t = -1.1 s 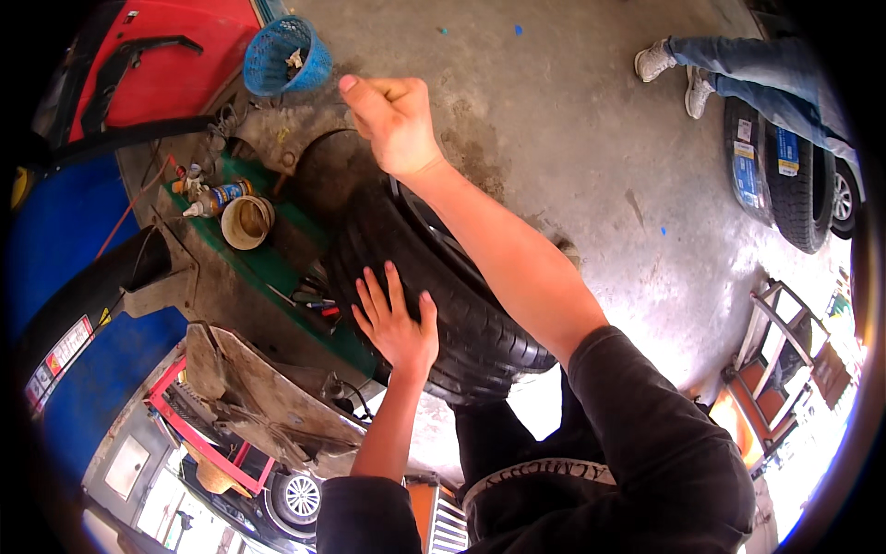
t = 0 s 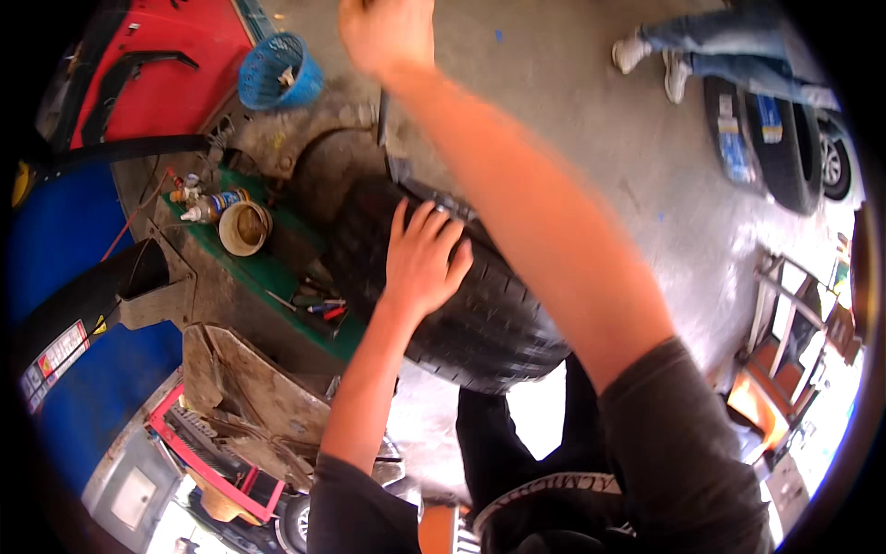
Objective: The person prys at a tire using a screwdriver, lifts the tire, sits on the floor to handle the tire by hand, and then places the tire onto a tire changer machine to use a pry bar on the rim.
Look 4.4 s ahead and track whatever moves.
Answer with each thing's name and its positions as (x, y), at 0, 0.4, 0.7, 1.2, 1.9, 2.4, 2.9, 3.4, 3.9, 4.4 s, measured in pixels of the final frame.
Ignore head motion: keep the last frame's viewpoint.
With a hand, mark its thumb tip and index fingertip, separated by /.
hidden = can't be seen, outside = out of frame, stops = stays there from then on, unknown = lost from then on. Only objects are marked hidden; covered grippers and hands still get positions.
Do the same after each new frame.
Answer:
black tire on dark alloy rim: (454, 288) (440, 299) (443, 303) (469, 311) (520, 350) (532, 369) (497, 342) (455, 318) (458, 283) (442, 279)
bead breaker arm with long metal handle: (382, 136) (380, 136) (378, 127) (386, 111) (412, 124) (412, 124) (412, 124) (412, 124) (401, 122) (380, 117)
left hand: (467, 243)/(454, 224) (469, 243)/(455, 244) (469, 259)/(459, 259) (528, 356)/(524, 342) (434, 408)/(432, 397) (477, 402)/(490, 389) (459, 396)/(474, 381) (461, 364)/(428, 347) (457, 332)/(422, 310) (408, 282)/(380, 251)
right hand: outside/(355, 6) outside outside outside (531, 314)/(525, 329) (557, 340)/(553, 361) (533, 308)/(538, 331) (470, 230)/(480, 234) (453, 10)/(454, 39) (316, 32)/(334, 58)

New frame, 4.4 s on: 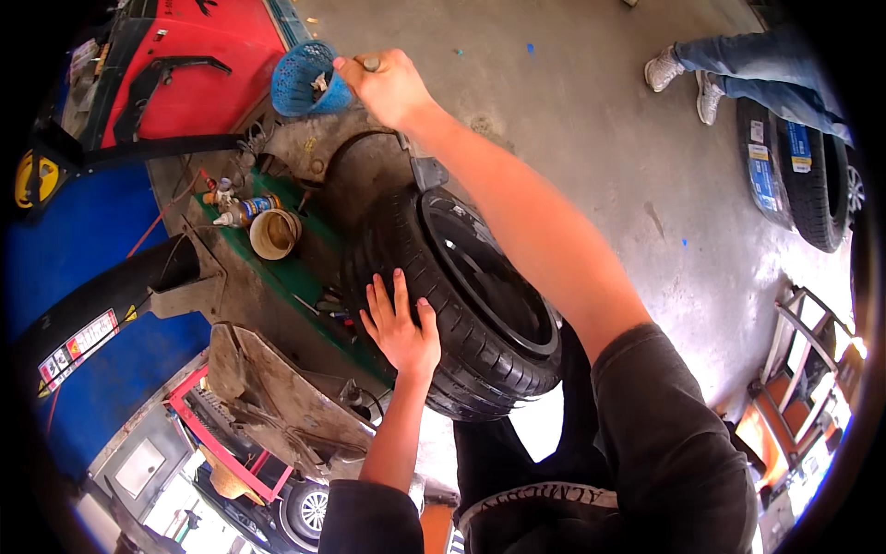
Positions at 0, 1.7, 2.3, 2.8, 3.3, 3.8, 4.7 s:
black tire on dark alloy rim: (454, 302) (461, 308) (455, 305) (451, 313) (449, 326) (480, 347) (528, 371)
bead breaker arm with long metal handle: (404, 141) (401, 173) (402, 161) (406, 156) (430, 134) (437, 139) (437, 139)
left hand: (422, 302)/(398, 272) (442, 318)/(416, 288) (445, 305)/(416, 275) (481, 270)/(466, 257) (539, 366)/(523, 364) (575, 399)/(562, 388) (419, 527)/(424, 527)
right hand: (336, 66)/(356, 91) (336, 125)/(353, 146) (354, 95)/(370, 121) (368, 66)/(386, 75) (381, 2)/outside (497, 222)/(523, 186) (560, 361)/(586, 327)

